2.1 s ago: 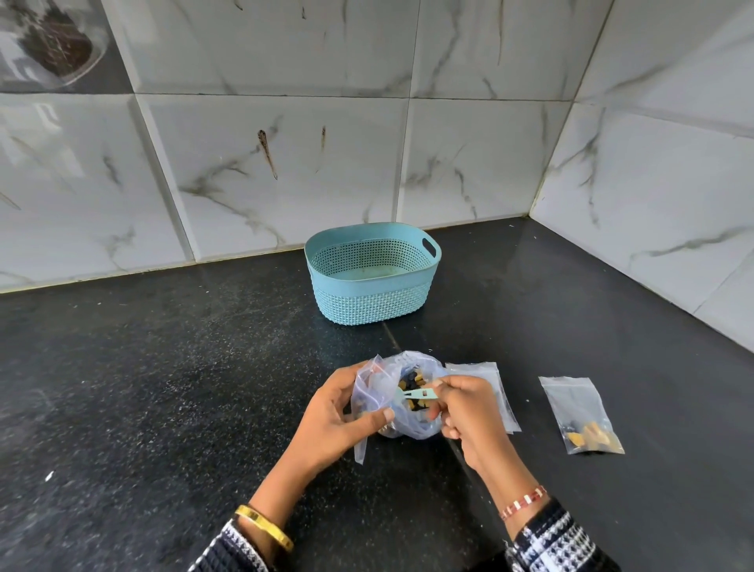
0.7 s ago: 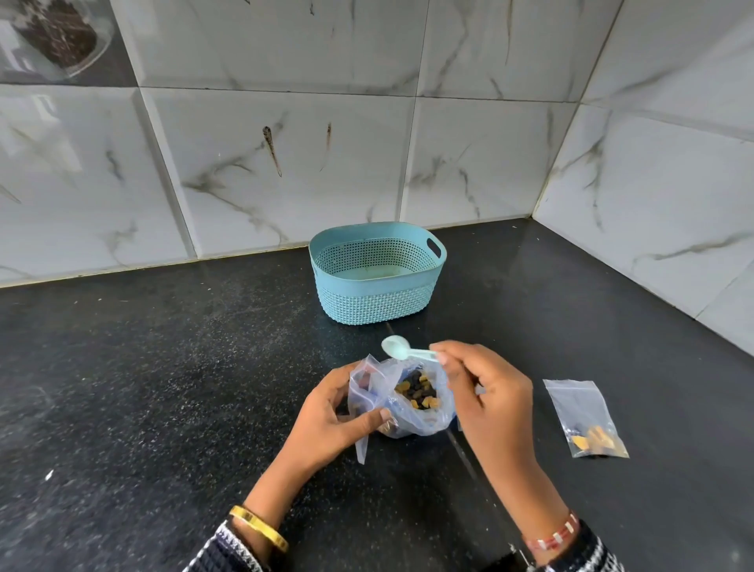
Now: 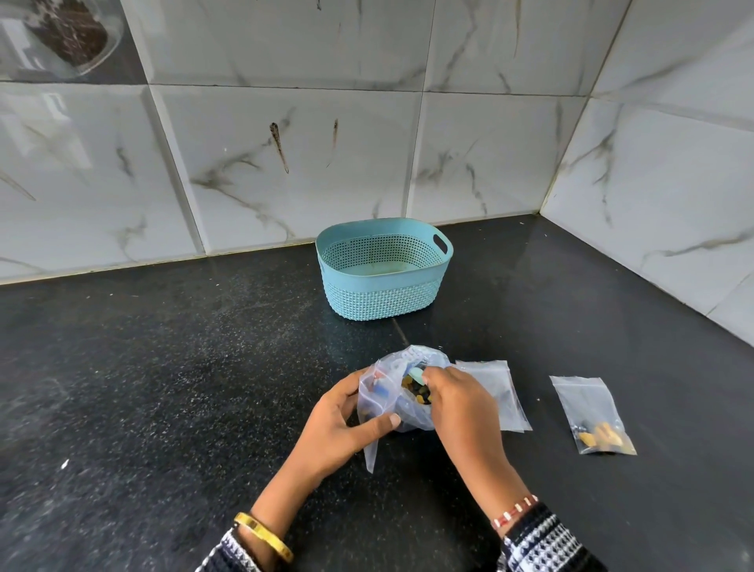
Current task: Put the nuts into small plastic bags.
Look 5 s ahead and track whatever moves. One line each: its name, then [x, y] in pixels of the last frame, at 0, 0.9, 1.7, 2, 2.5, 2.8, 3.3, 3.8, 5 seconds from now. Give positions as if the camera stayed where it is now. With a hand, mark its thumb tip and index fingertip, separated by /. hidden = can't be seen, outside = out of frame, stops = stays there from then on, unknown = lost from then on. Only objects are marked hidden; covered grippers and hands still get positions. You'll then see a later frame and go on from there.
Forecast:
small mint plastic spoon: [419, 377] [421, 387] [438, 362] [390, 369] [409, 347] [422, 389] stops
small clear zip bag: [373, 416] [377, 418] [371, 412] [374, 411] [368, 406] [368, 393] [379, 393] [376, 409] [407, 394]
left hand: [396, 423]/[388, 377] [396, 426]/[384, 379] [397, 420]/[383, 372] [399, 416]/[386, 374] [397, 410]/[376, 365] [389, 401]/[374, 352] [404, 399]/[390, 352] [416, 425]/[392, 361] [411, 370]/[404, 381]
right hand: [424, 410]/[421, 392] [439, 370]/[428, 383] [470, 351]/[452, 355] [424, 360]/[406, 354] [444, 348]/[432, 338] [444, 376]/[436, 379] [403, 371]/[393, 359] [386, 400]/[398, 402] [437, 365]/[438, 364]

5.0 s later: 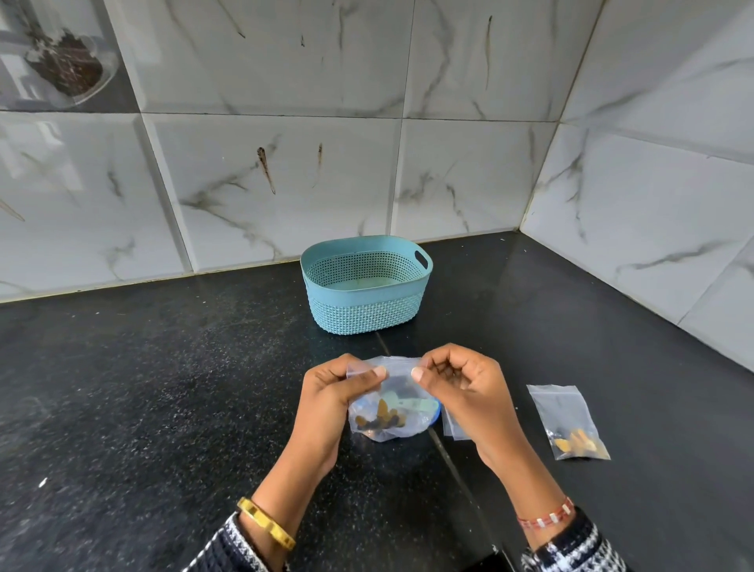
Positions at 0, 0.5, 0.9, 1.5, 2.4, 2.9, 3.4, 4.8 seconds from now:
small clear zip bag: [382, 401] [400, 394] [410, 396] [415, 399] [550, 410] [578, 417] [566, 414] [583, 420]
small clear zip bag: hidden hidden hidden hidden hidden [472, 399] [472, 399] [470, 375]
left hand: [386, 378]/[379, 388] [385, 371]/[385, 377] [391, 374]/[382, 381] [404, 375]/[397, 378] [526, 384]/[535, 381] [546, 403]/[569, 401] [508, 379]/[517, 364] [468, 367]/[477, 377]
right hand: [410, 373]/[411, 371] [418, 375]/[423, 384] [413, 375]/[416, 379] [408, 369]/[411, 372] [566, 389]/[563, 389] [589, 404]/[590, 405] [575, 387]/[577, 374] [494, 401]/[482, 394]

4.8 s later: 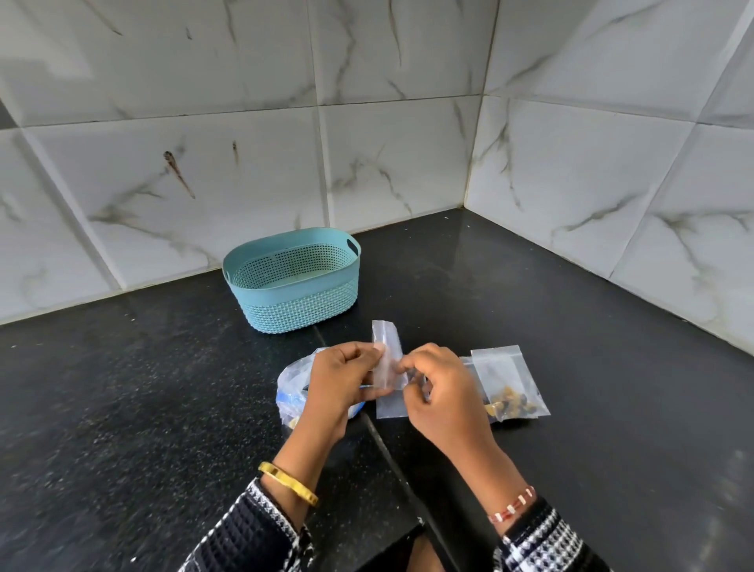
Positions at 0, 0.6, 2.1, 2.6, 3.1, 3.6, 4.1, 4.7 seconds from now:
small mint plastic spoon: hidden hidden hidden [325, 396] [340, 377] [328, 385] [335, 384] [352, 382]
small clear zip bag: [386, 356] [374, 360] [309, 352] [251, 388] [270, 403] [284, 422] [276, 435] [293, 416]
left hand: [382, 348]/[390, 357] [380, 354]/[385, 365] [334, 367]/[310, 313] [274, 395]/[258, 346] [285, 405]/[275, 358] [297, 418]/[290, 377] [289, 428]/[285, 389] [298, 416]/[294, 379]
right hand: [408, 378]/[396, 373] [388, 360]/[384, 366] [327, 315]/[328, 333] [325, 394]/[339, 394] [344, 367]/[348, 365] [332, 380]/[328, 385] [337, 370]/[336, 376] [340, 378]/[336, 394]

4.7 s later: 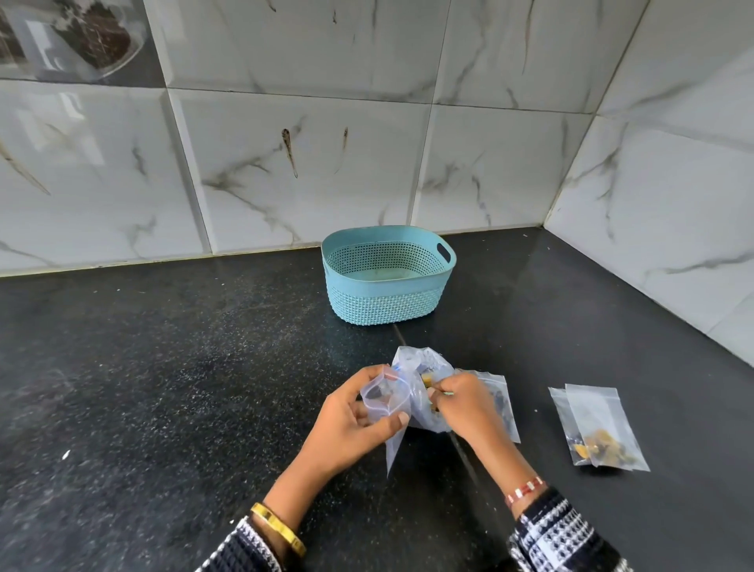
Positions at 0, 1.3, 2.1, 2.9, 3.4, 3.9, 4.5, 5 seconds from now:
small mint plastic spoon: [441, 392] [401, 385] [426, 386] [417, 388] [432, 380] [389, 396] [426, 383] [418, 391]
small clear zip bag: [390, 415] [380, 427] stops
right hand: [432, 385]/[427, 401] [421, 376]/[408, 367] [447, 389]/[435, 391] [431, 384]/[420, 383] [453, 378]/[443, 375] [411, 395]/[387, 380] [442, 375]/[429, 368] [428, 379]/[415, 374]

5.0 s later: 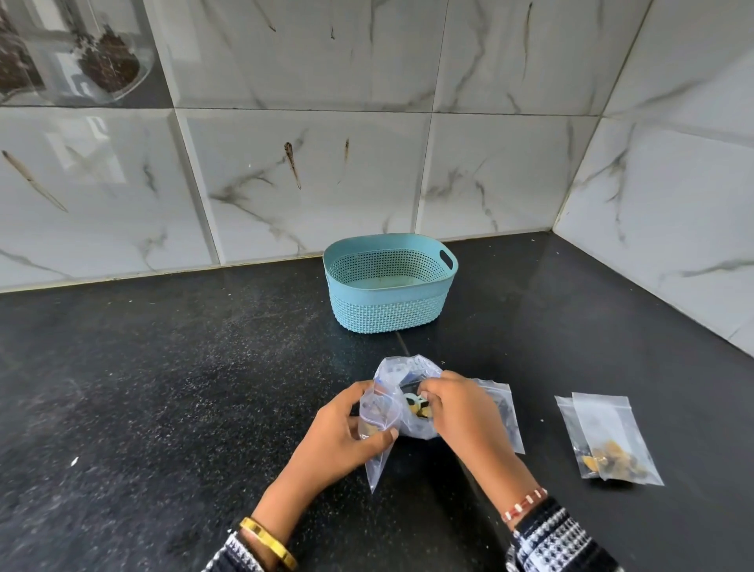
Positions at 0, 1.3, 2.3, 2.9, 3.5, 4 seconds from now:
small mint plastic spoon: [417, 400] [425, 385] [437, 385] [414, 394] stops
small clear zip bag: [378, 432] [377, 436] [370, 429] [370, 412] [386, 410] [408, 400]
left hand: [396, 433]/[392, 390] [394, 437]/[391, 396] [386, 432]/[377, 386] [393, 418]/[387, 369] [386, 385]/[390, 376] [405, 374]/[412, 378]
right hand: [428, 387]/[415, 382] [446, 383]/[433, 380] [445, 380]/[444, 385] [378, 391]/[367, 382] [419, 381]/[413, 385] [435, 384]/[434, 389]

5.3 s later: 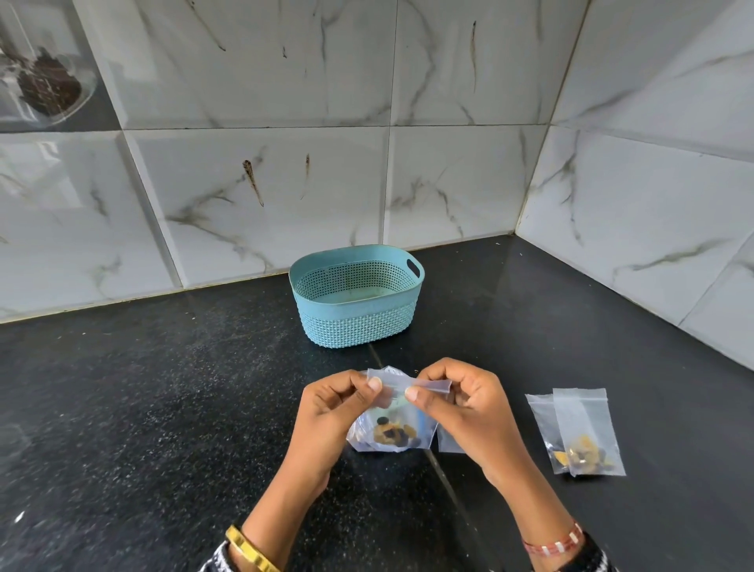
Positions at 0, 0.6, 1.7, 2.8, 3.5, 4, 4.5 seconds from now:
small clear zip bag: [401, 413] [431, 425] [589, 420] [570, 426] [573, 430] [589, 424] [589, 424]
small clear zip bag: [449, 441] [449, 441] [449, 441] [449, 441] [449, 441] [501, 418] [497, 407]
left hand: [381, 383]/[390, 396] [415, 394]/[413, 403] [547, 389]/[562, 385] [533, 400]/[542, 391] [542, 399]/[546, 383] [457, 383]/[466, 368] [461, 382]/[472, 365]
right hand: [402, 390]/[409, 394] [442, 400]/[452, 414] [589, 388]/[589, 403] [574, 402]/[574, 392] [586, 405]/[585, 396] [471, 405]/[475, 393] [474, 404]/[475, 387]

